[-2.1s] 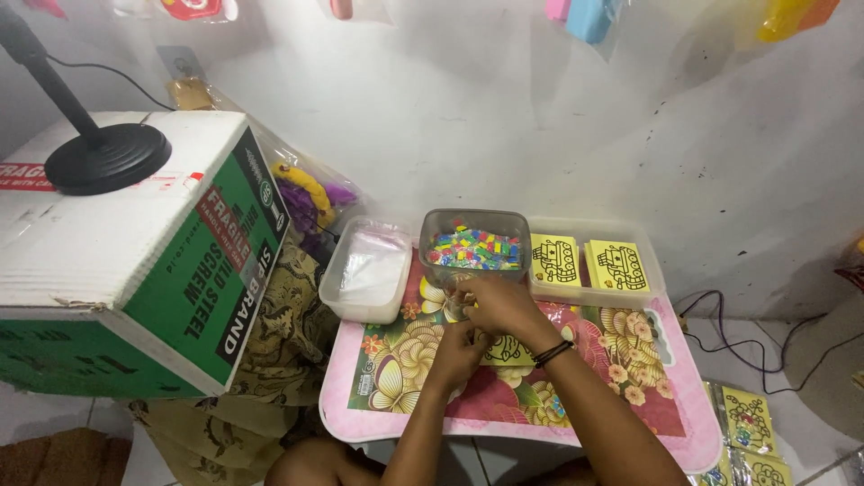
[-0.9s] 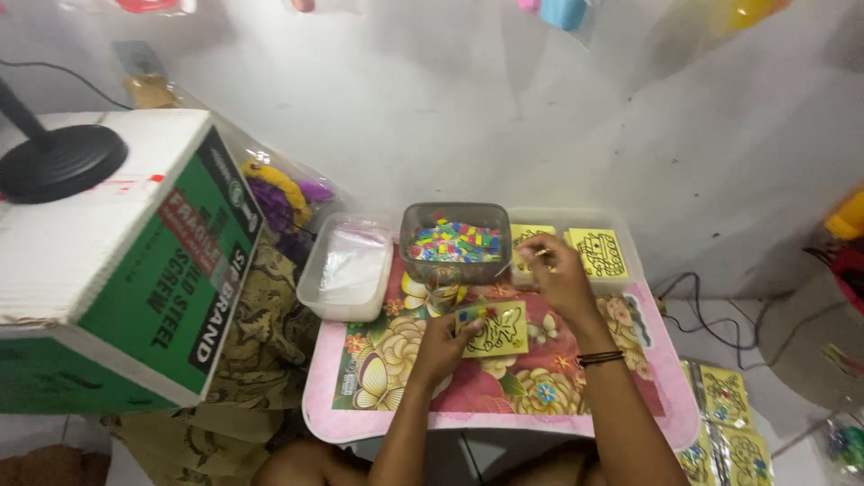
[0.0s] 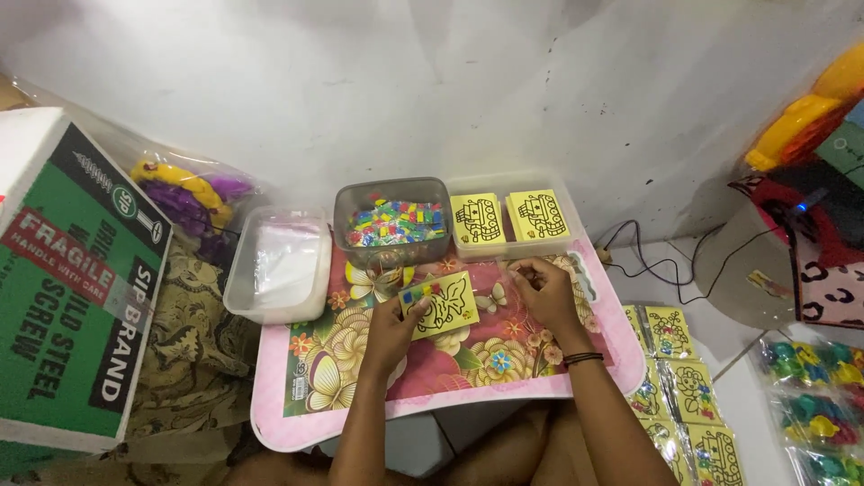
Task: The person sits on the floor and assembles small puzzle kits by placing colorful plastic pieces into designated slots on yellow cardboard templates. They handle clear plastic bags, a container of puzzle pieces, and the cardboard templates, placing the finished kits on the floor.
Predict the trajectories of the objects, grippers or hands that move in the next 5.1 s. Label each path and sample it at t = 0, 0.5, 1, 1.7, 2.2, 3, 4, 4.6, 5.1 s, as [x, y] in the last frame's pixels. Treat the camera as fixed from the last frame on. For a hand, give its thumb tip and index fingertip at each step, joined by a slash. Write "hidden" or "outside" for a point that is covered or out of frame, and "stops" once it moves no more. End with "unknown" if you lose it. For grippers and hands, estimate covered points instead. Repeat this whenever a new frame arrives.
right hand: [512, 277]/[509, 270] [524, 274]/[522, 274] [519, 274]/[517, 279] [521, 278]/[522, 285] [518, 277]/[521, 285] [513, 277]/[507, 271] [529, 269]/[528, 272] [520, 276]/[525, 278] [518, 280]/[519, 280]

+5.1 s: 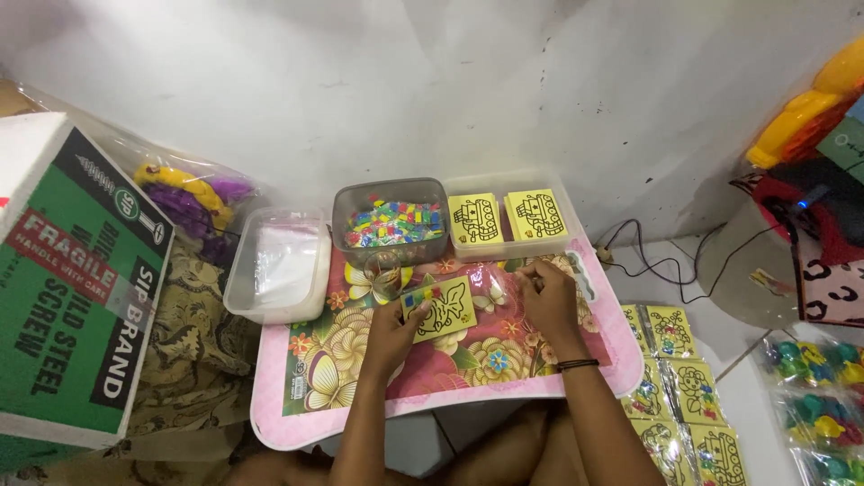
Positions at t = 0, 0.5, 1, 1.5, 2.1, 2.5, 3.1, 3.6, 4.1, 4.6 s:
yellow fish card kit in clear bag: [439, 308] [434, 305] [434, 308] [440, 313] [454, 317] [451, 316] [448, 311] [450, 292] [473, 319] [462, 326]
thin small stick: [516, 274] [520, 272] [493, 290] hidden hidden hidden hidden hidden hidden hidden
left hand: [425, 306]/[434, 311] [421, 299]/[428, 310] [421, 300]/[423, 311] [425, 301]/[425, 313] [441, 307]/[446, 313] [441, 321]/[442, 312] [440, 314]/[438, 309] stops
right hand: [517, 278]/[518, 278] [525, 271]/[528, 262] [503, 283]/[506, 278] [476, 309]/[481, 296] [475, 316]/[480, 310] [477, 311]/[476, 303] [498, 295]/[484, 302] [492, 293]/[516, 252] [497, 285]/[518, 248] [491, 300]/[496, 260]

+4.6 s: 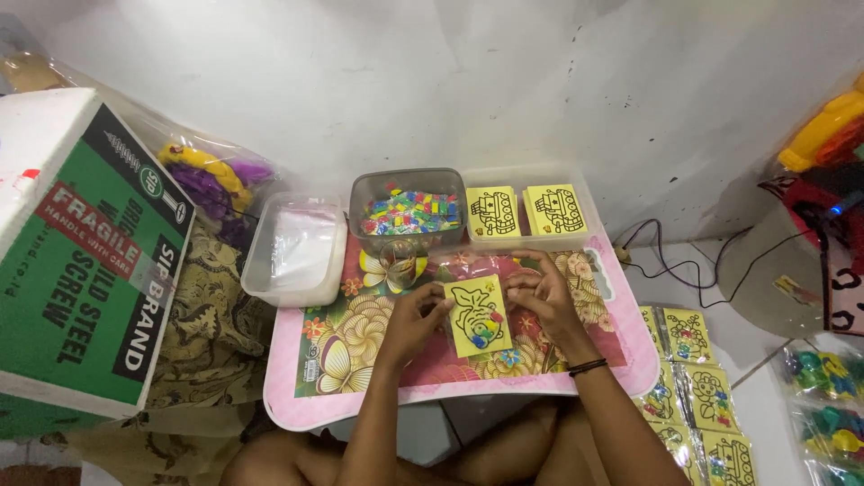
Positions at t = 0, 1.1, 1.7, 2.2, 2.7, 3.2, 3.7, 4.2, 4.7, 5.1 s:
left hand: [453, 298]/[454, 305] [448, 296]/[449, 300] [450, 295]/[449, 297] [450, 296]/[450, 299] [453, 309]/[454, 305] [445, 302]/[447, 285] [446, 300]/[450, 300] [452, 311]/[450, 296] [445, 301]/[450, 301] [445, 303]/[449, 304]
right hand: [509, 292]/[516, 252] [498, 303]/[499, 262] [497, 305]/[495, 262] [494, 305]/[495, 263] [497, 297]/[491, 272] [494, 299]/[490, 280] [494, 301]/[498, 300] [498, 293]/[499, 305] stops

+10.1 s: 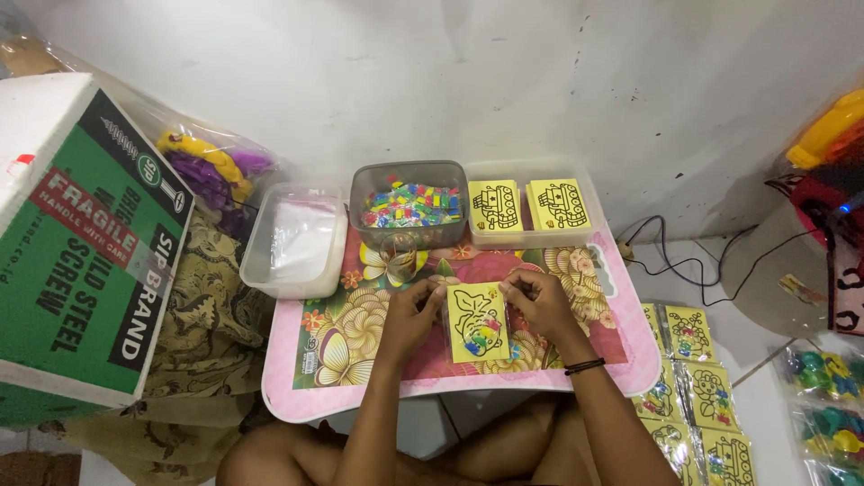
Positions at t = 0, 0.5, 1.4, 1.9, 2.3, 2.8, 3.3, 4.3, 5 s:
yellow fish card kit in clear bag: [478, 321] [479, 326] [477, 323] [488, 304] [555, 298] [764, 344] [720, 392] [715, 332] [709, 332]
left hand: [444, 289]/[449, 301] [447, 291]/[448, 304] [446, 290]/[447, 308] [436, 280]/[441, 308] [448, 296]/[452, 295] [450, 299]/[447, 312] [449, 300]/[447, 316] [394, 296]/[393, 311] [399, 295]/[397, 310]
right hand: [504, 287]/[501, 294] [508, 283]/[506, 304] [501, 294]/[502, 298] [511, 281]/[520, 282] [584, 271]/[585, 274] [825, 336]/[821, 334] [766, 379]/[758, 384] [681, 312]/[694, 310] [643, 334]/[652, 312]

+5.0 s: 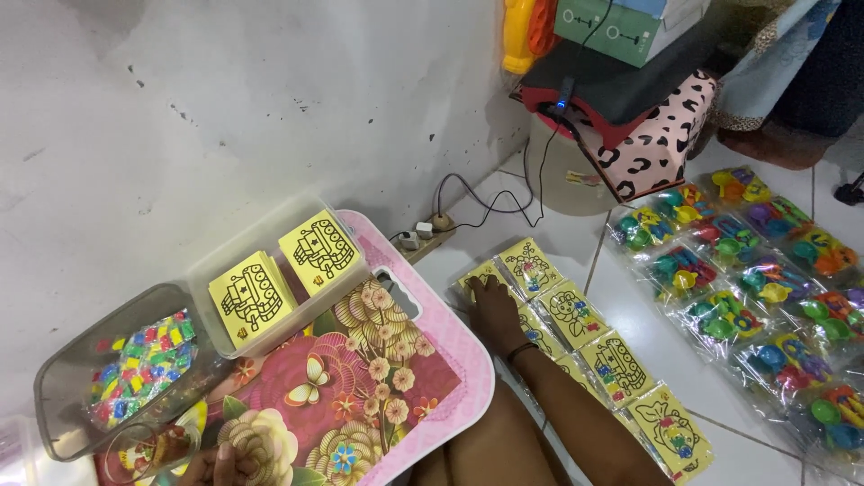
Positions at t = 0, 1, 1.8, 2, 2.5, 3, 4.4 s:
left hand: [222, 448]/[235, 461] [225, 450]/[238, 460] [225, 445]/[240, 454] [225, 442]/[241, 450] [229, 446]/[245, 452] [234, 447]/[252, 455] outside
right hand: [477, 308]/[473, 281] [474, 288]/[489, 270] [492, 287]/[516, 267] [510, 313]/[515, 294] [497, 348]/[503, 327] [478, 281]/[488, 264] [245, 371]/[266, 393]

